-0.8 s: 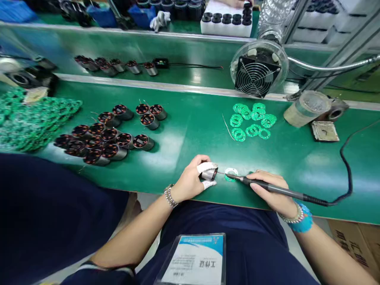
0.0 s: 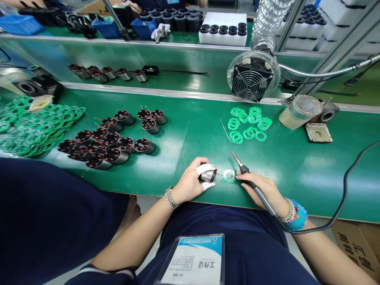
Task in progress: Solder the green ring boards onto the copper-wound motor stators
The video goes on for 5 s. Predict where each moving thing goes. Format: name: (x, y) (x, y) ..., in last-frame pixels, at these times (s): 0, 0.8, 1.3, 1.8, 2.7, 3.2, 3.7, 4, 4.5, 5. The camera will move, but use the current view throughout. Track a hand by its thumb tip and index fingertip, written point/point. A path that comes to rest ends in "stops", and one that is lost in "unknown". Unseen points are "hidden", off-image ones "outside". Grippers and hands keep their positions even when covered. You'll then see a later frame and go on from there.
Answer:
soldering iron: (256, 189) (235, 182) (230, 184) (235, 181) (243, 183) (257, 195) (258, 197) (255, 190) (238, 182) (239, 183)
copper-wound motor stator: (208, 175) (217, 179) (219, 179) (221, 179) (220, 180) (221, 180) stops
green ring board: (229, 176) (221, 179) (220, 178) (222, 178) (220, 178) (222, 178) stops
left hand: (214, 183)/(215, 170) (218, 192)/(215, 173) (210, 181)/(214, 181) (214, 180)/(214, 177) (217, 181)/(215, 181) (215, 179)/(214, 179) (216, 179)/(214, 180) (216, 180)/(214, 180) (213, 182)/(215, 177) (221, 184)/(217, 184)
right hand: (244, 185)/(237, 179) (217, 189)/(219, 168) (218, 187)/(214, 171) (220, 188)/(218, 170) (229, 179)/(223, 174) (240, 191)/(232, 186) (242, 193)/(233, 189) (239, 187)/(230, 179) (225, 186)/(223, 172) (224, 186)/(223, 171)

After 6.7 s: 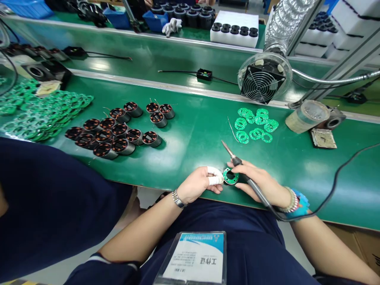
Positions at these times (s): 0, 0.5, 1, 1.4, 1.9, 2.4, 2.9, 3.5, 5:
soldering iron: (250, 181) (248, 184) (247, 186) (244, 188) (273, 205) (277, 207) (332, 143) (252, 144) (254, 177)
copper-wound motor stator: (230, 177) (238, 176) (235, 176) (232, 173) (232, 172) (231, 172) (252, 167) (220, 71) (192, 79)
green ring board: (230, 176) (239, 174) (235, 173) (232, 170) (232, 169) (231, 170) (257, 164) (222, 67) (192, 73)
copper-wound motor stator: (167, 111) (167, 111) (167, 111) (167, 111) (167, 111) (167, 111) (167, 111) (167, 111) (220, 172)
left hand: (227, 181)/(224, 182) (226, 182)/(225, 181) (232, 182)/(229, 183) (227, 182)/(225, 183) (226, 181)/(224, 180) (226, 181)/(224, 180) (235, 193)/(235, 167) (220, 86)/(214, 74) (225, 184)/(224, 168)
right hand: (239, 184)/(231, 174) (234, 184)/(234, 171) (236, 179)/(231, 176) (236, 182)/(229, 177) (256, 198)/(247, 193) (260, 199)/(250, 194) (321, 130)/(326, 121) (247, 142)/(242, 137) (241, 177)/(240, 167)

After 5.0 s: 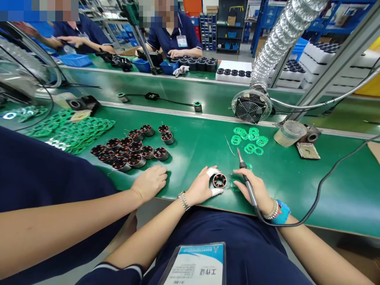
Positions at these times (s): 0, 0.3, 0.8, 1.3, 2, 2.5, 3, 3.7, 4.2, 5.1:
soldering iron: (247, 182) (249, 189) (269, 195) (266, 194) (266, 194) (268, 194) (259, 195) (243, 182) (236, 181) (238, 178)
copper-wound motor stator: (218, 181) (221, 190) (218, 187) (217, 187) (217, 186) (217, 186) (217, 185) (221, 183) stops
green ring board: (235, 186) (234, 185) (235, 183) (235, 183) (235, 183) (235, 183) (236, 182) (229, 178) (225, 181) (224, 181)
left hand: (223, 191)/(222, 177) (224, 200)/(225, 182) (219, 194)/(225, 180) (219, 193)/(224, 180) (219, 192)/(224, 178) (218, 192)/(224, 178) (219, 192)/(223, 178) (228, 190)/(224, 176) (226, 190)/(222, 176) (221, 190)/(220, 176)
right hand: (236, 183)/(235, 174) (237, 186)/(235, 180) (255, 190)/(250, 186) (253, 191)/(248, 189) (253, 192)/(247, 189) (254, 191)/(250, 186) (250, 192)/(243, 185) (229, 184)/(229, 171) (225, 187)/(222, 174) (227, 187)/(224, 171)

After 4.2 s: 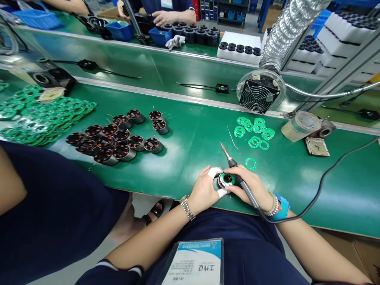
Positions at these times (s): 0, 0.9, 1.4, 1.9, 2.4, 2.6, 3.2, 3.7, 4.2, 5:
soldering iron: (242, 183) (244, 179) (243, 179) (241, 181) (234, 179) (236, 179) (232, 182) (238, 181) (240, 184) (261, 192)
left hand: (228, 189)/(224, 174) (222, 188)/(222, 174) (217, 188)/(218, 186) (216, 188)/(218, 187) (224, 183)/(220, 182) (224, 184)/(220, 182) (222, 182)/(219, 182) stops
right hand: (228, 188)/(226, 174) (230, 188)/(228, 170) (231, 187)/(227, 171) (229, 189)/(225, 174) (223, 177)/(217, 174) (223, 176)/(217, 172) (223, 179)/(215, 174) (226, 187)/(224, 172) (227, 187)/(223, 173) (243, 189)/(238, 180)

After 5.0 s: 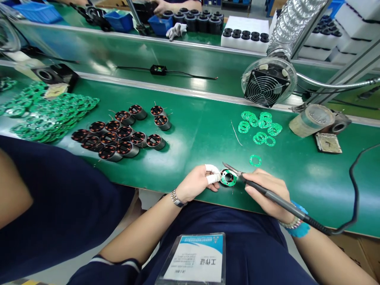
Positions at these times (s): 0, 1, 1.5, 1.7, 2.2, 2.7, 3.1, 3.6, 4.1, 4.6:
soldering iron: (266, 192) (261, 184) (247, 184) (248, 185) (241, 181) (237, 184) (267, 190) (270, 196) (247, 182) (247, 185)
left hand: (224, 178)/(221, 180) (223, 177)/(221, 178) (226, 186)/(225, 185) (230, 184)/(225, 182) (228, 183)/(223, 182) (225, 179)/(221, 179) (224, 176)/(221, 178) (223, 176)/(222, 177) (222, 175)/(220, 174) (231, 179)/(229, 179)
right hand: (247, 188)/(242, 179) (243, 182)/(236, 174) (231, 186)/(231, 171) (232, 184)/(230, 172) (229, 178)/(223, 174) (228, 177)/(221, 170) (248, 186)/(242, 177) (250, 190)/(243, 186) (231, 185)/(227, 171) (232, 185)/(235, 171)

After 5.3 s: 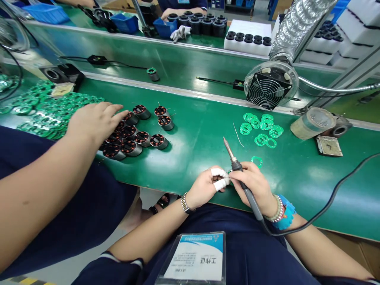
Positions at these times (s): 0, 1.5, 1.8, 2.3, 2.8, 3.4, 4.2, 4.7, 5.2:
soldering iron: (246, 188) (272, 202) (290, 198) (327, 156) (279, 166) (267, 167) (256, 182) (262, 188) (283, 192)
copper-wound motor stator: (232, 178) (234, 177) (237, 175) (243, 165) (227, 84) (209, 81) stops
green ring board: (232, 176) (235, 175) (238, 174) (246, 161) (228, 82) (209, 74) stops
copper-wound motor stator: (159, 141) (159, 141) (159, 141) (159, 141) (159, 141) (159, 142) (221, 177) (228, 185) (225, 182)
green ring board: (256, 162) (256, 162) (256, 162) (256, 162) (258, 161) (252, 160) (245, 176) (245, 180) (246, 180)
left hand: (233, 181)/(229, 181) (228, 172)/(225, 174) (229, 171)/(225, 174) (235, 178)/(235, 159) (229, 88)/(221, 78) (176, 143)/(166, 132) (227, 188)/(224, 171) (234, 199)/(228, 168) (229, 191)/(229, 175)
right hand: (236, 182)/(227, 176) (253, 193)/(244, 188) (270, 193)/(263, 185) (316, 140)/(316, 133) (266, 166)/(266, 157) (258, 170)/(254, 160) (250, 182)/(243, 173) (249, 185)/(247, 178) (265, 185)/(261, 179)

